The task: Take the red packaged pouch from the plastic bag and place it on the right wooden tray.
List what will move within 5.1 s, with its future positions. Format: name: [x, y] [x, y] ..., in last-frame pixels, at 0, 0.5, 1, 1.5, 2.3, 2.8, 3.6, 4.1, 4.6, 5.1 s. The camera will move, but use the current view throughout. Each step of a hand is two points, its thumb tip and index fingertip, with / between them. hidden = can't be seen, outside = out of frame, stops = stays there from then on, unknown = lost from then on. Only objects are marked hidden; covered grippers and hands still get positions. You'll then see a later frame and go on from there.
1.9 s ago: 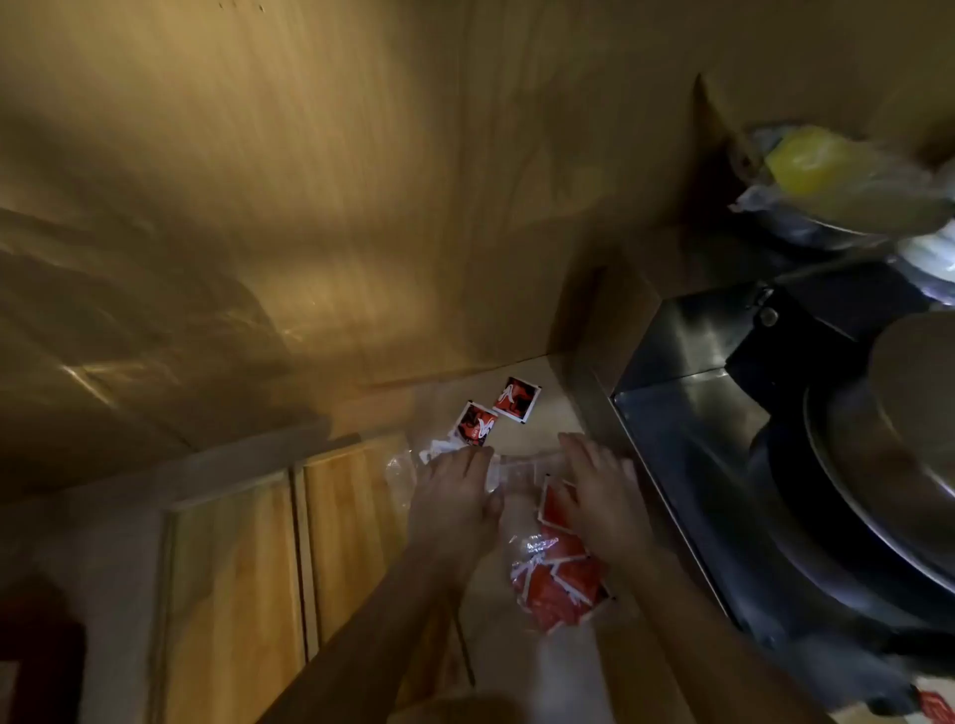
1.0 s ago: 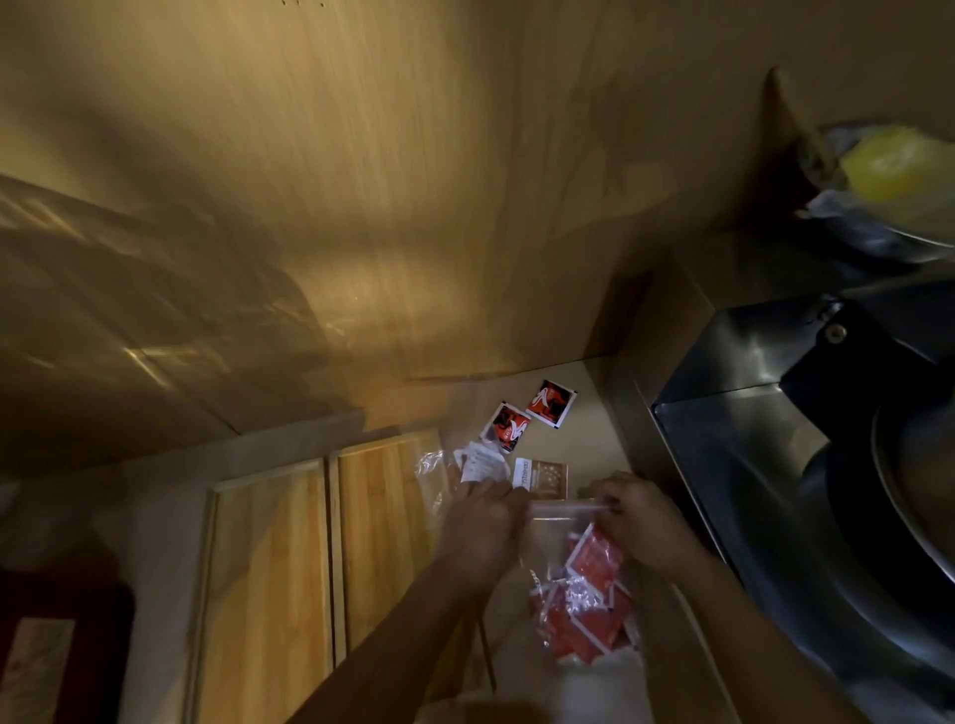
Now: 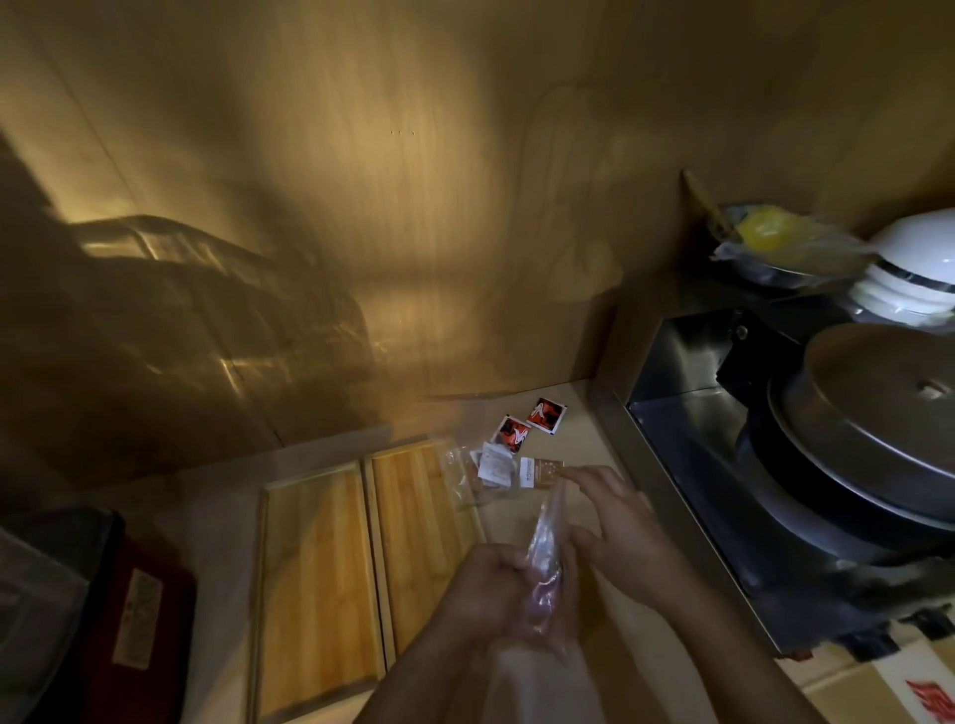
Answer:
clear zip bag (for red pouches): [548, 567] [534, 580] [522, 584] [505, 578] [508, 587] [504, 590] [505, 608] [496, 607] [492, 609] [480, 605]
bunch of red pouches: [549, 597] [554, 619] [537, 621] hidden hidden [520, 620] [517, 616] [514, 617] stops
left hand: [542, 575]/[551, 581] [525, 572]/[546, 591] [518, 582]/[524, 591] [514, 602]/[522, 605] [500, 569]/[513, 575] [530, 572]/[501, 578] [516, 615]/[500, 625] [487, 608]/[483, 631] [485, 602]/[493, 580] [426, 595]/[436, 577]
right hand: [567, 525]/[553, 464] [534, 565]/[530, 582] [518, 568]/[528, 587] [516, 569]/[515, 591] [514, 583]/[515, 610] [497, 576]/[508, 580] [492, 608]/[506, 617] [506, 605]/[516, 619] [485, 596]/[497, 598] [501, 572]/[522, 589]

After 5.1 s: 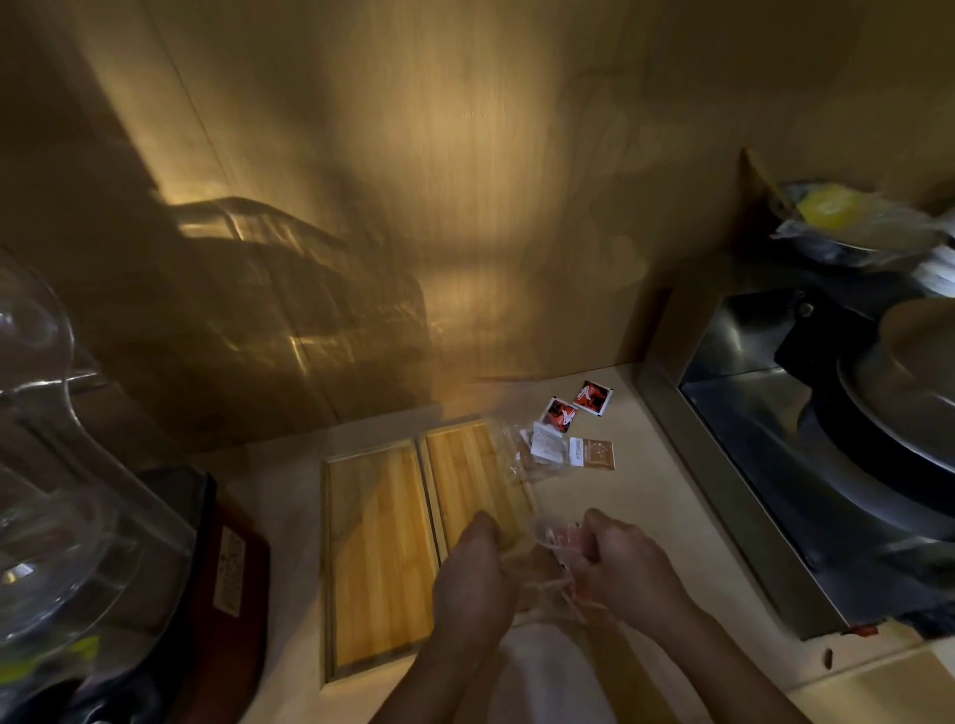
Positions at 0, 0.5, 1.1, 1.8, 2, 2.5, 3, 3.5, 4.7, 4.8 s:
clear zip bag (for red pouches): [549, 567] [554, 581] [560, 565] [529, 541] [545, 507] [537, 499] [491, 519] [485, 532] [477, 516] [478, 505]
bunch of red pouches: [576, 579] [566, 580] [573, 577] [487, 583] [517, 552] [527, 560] [517, 568] [501, 572] [488, 533] [487, 517]
left hand: [496, 557]/[504, 541] [499, 536]/[493, 548] [615, 624]/[584, 590] [522, 486]/[544, 488] [541, 455]/[540, 461] [538, 418]/[523, 429] [413, 452]/[423, 463] [413, 468]/[415, 462] [458, 580]/[454, 584] [452, 546]/[447, 558]
right hand: [566, 538]/[591, 552] [569, 525]/[584, 536] [586, 512]/[607, 550] [605, 546]/[600, 522] [571, 595]/[561, 533] [548, 589]/[551, 593] [564, 582]/[570, 599] [546, 596]/[539, 604] [528, 549]/[529, 557] [530, 532]/[529, 537]

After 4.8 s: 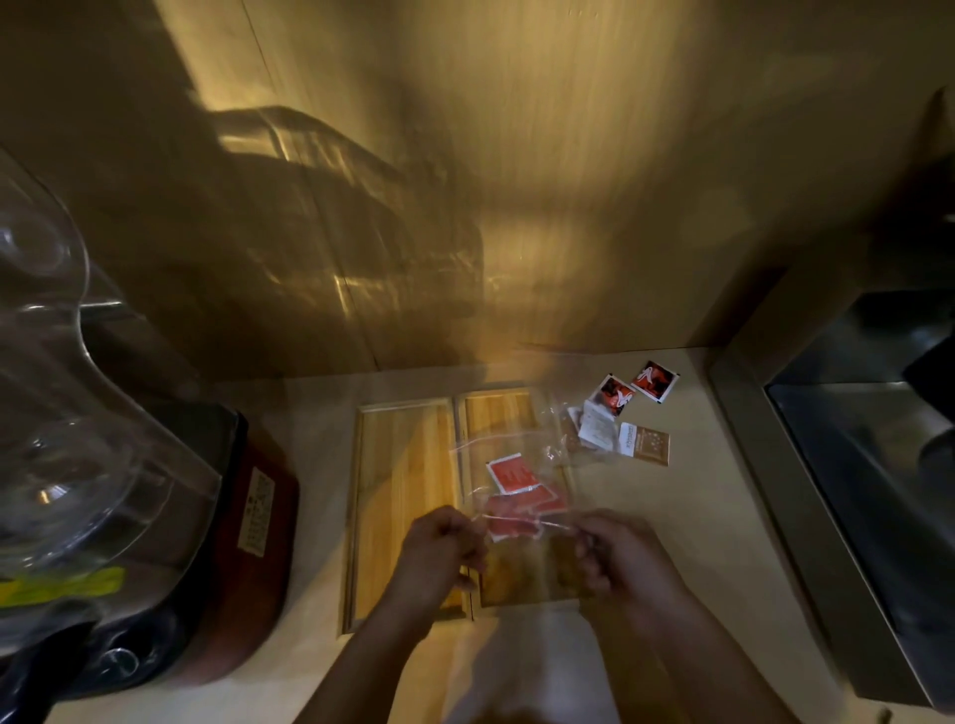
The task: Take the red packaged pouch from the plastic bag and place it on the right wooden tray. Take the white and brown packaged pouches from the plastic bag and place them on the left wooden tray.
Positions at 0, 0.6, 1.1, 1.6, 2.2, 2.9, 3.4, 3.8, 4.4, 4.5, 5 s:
clear zip bag (for red pouches): [513, 485] [514, 516] [513, 550] [522, 510] [563, 544] [675, 570] [668, 548] stops
bunch of red pouches: [521, 499] [511, 504] [505, 502] [503, 456] [504, 471] stops
clear zip bag (for white and brown pouches): [573, 411] [573, 411] [573, 411] [573, 411] [573, 411] [573, 411] [573, 411] [577, 406] [580, 403] [581, 387] [618, 394]
bunch of white and brown pouches: [594, 427] [594, 427] [594, 427] [594, 427] [594, 427] [594, 427] [594, 427] [598, 425] [597, 431] [606, 425] [628, 433]
left hand: [481, 527]/[475, 541] [495, 551]/[498, 572] [482, 586]/[488, 597] [475, 495]/[488, 499] [509, 539]/[497, 560] [637, 575]/[628, 584] [619, 525]/[618, 533] [574, 409]/[530, 409] [566, 425]/[580, 430] [571, 426]/[581, 431] [583, 357]/[591, 358]
right hand: [568, 528]/[566, 536] [557, 550]/[560, 566] [560, 591]/[574, 608] [557, 497]/[549, 496] [613, 523]/[620, 545] [727, 595]/[724, 606] [733, 519]/[724, 526] [608, 404]/[615, 415] [609, 411]/[615, 421] [619, 400]/[624, 412] [647, 426]/[658, 422]

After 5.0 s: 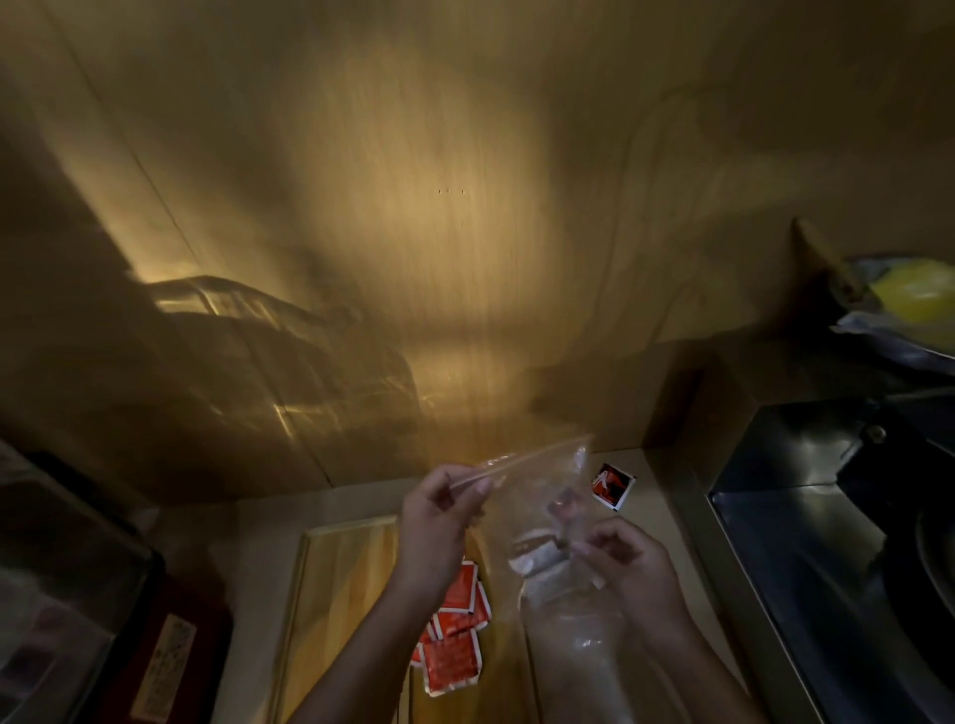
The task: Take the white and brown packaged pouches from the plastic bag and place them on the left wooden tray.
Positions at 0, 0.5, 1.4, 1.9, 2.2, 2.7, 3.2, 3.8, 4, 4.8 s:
clear zip bag (for white and brown pouches): [534, 519] [556, 586] [465, 659] [372, 682] outside [348, 702] [342, 722] outside [338, 719] outside
bunch of white and brown pouches: [545, 564] [545, 635] hidden hidden hidden hidden hidden hidden hidden hidden
left hand: [488, 485]/[491, 488] [517, 539]/[529, 558] [458, 674]/[447, 656] [369, 715]/outside [309, 723]/outside [320, 708]/[333, 723] outside [294, 706]/outside [307, 676]/[302, 701] outside
right hand: [573, 551]/[579, 548] [585, 545]/[588, 495] [453, 634]/[447, 662] [350, 683]/[362, 704] [317, 693]/outside [341, 694]/outside [334, 713]/outside [332, 692]/outside [317, 717]/outside outside

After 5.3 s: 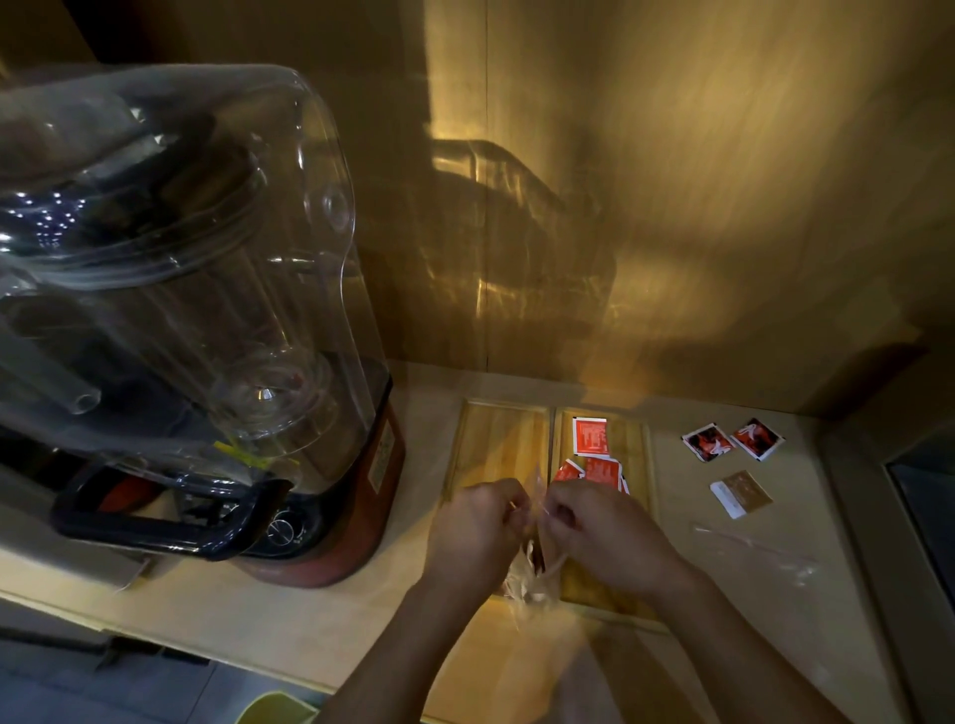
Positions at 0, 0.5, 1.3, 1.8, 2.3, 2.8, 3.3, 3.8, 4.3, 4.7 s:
clear zip bag (for white and brown pouches): [534, 549] [528, 541] [527, 509] [531, 480] [524, 461] [506, 499] [507, 520] [512, 517] [504, 505] [513, 516]
bunch of white and brown pouches: [530, 564] [523, 550] [518, 536] [514, 524] [546, 527] [520, 554] [517, 556] [518, 547] [507, 453] [506, 461]
left hand: [533, 499]/[529, 497] [479, 481]/[467, 507] [528, 503]/[519, 520] [529, 423]/[530, 444] [469, 365]/[483, 385] [437, 438]/[451, 449] [463, 483]/[463, 496] [487, 567]/[493, 563] [463, 534]/[460, 542] [482, 512]/[491, 555]
right hand: [530, 511]/[546, 525] [572, 476]/[582, 509] [572, 468]/[591, 509] [581, 494]/[573, 460] [578, 538]/[583, 540] [565, 580]/[571, 576] [557, 579]/[559, 574] [550, 574]/[552, 567] [540, 538]/[546, 542] [532, 544]/[534, 557]

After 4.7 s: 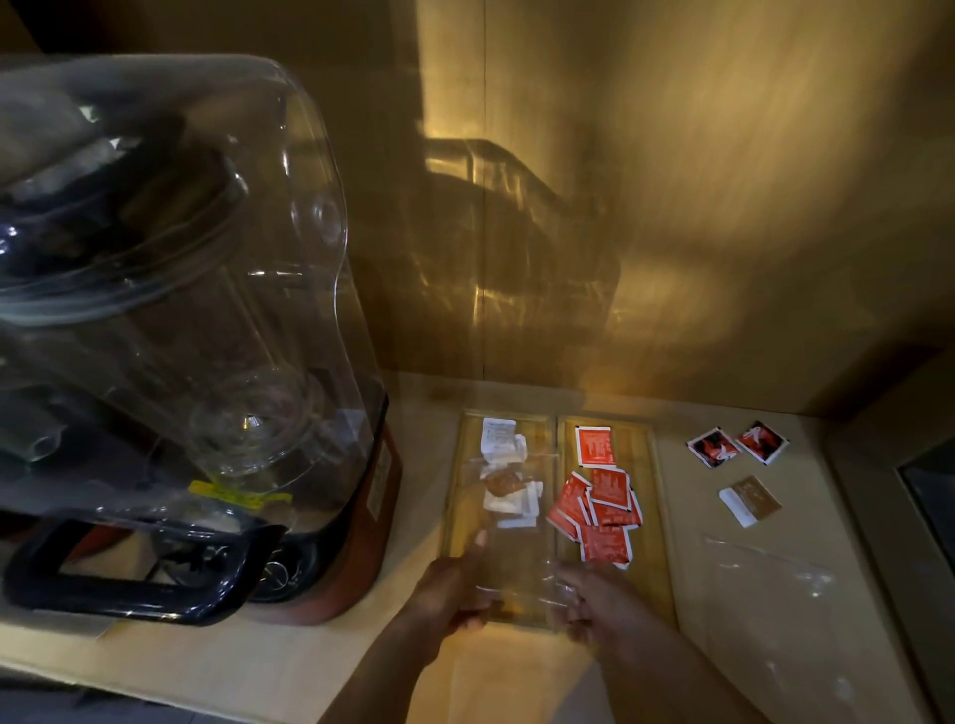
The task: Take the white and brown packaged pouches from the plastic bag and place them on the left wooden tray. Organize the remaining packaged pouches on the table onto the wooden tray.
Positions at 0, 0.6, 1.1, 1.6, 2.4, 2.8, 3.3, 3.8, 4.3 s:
clear zip bag (for white and brown pouches): [516, 530] [516, 490] [634, 465] [804, 594] [792, 644] [763, 572] stops
red and black sachet: [713, 448] [713, 448] [713, 448] [713, 448] [713, 448] [713, 448] [718, 447] [706, 458] [690, 458]
brown sachet with white end: [749, 502] [749, 502] [749, 502] [749, 502] [749, 502] [749, 502] [748, 499] [738, 505] [752, 480]
left hand: [490, 536]/[501, 582] [483, 469]/[491, 472] [594, 483]/[597, 487] [747, 611]/[763, 620] [745, 602]/[730, 603] [738, 449]/[726, 457] [724, 439]/[696, 421] [711, 455]/[684, 438] [678, 454]/[677, 459]
right hand: [544, 567]/[547, 582] [561, 488]/[553, 496] [699, 509]/[708, 527] [877, 667]/[867, 685] [877, 658]/[896, 681] [822, 509]/[819, 513] [752, 493]/[767, 478] [746, 502]/[751, 495] [754, 475]/[750, 479]

